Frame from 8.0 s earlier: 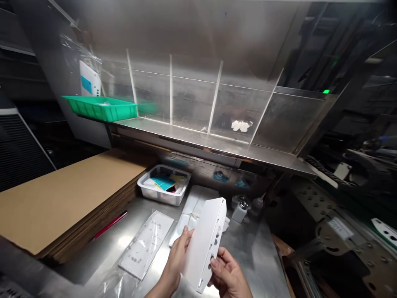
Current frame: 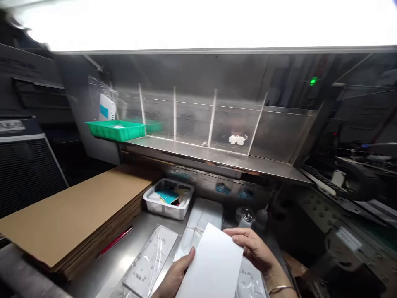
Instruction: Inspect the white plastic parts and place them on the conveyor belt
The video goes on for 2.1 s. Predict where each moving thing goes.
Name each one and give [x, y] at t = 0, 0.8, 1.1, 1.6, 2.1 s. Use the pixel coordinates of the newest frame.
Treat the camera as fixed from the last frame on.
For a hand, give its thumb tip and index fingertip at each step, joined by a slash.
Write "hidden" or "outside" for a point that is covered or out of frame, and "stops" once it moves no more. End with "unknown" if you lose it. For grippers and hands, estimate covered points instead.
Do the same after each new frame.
white plastic panel: [212, 267] [197, 265] [192, 269] [190, 266] [188, 264]
left hand: [196, 243]/[212, 245] [184, 246]/[198, 246] [179, 246]/[197, 249] [180, 241]/[198, 244] [176, 237]/[193, 239]
right hand: [231, 237]/[223, 231] [219, 248]/[223, 266] [245, 254]/[247, 267] [261, 276]/[267, 274] [241, 279]/[240, 268]

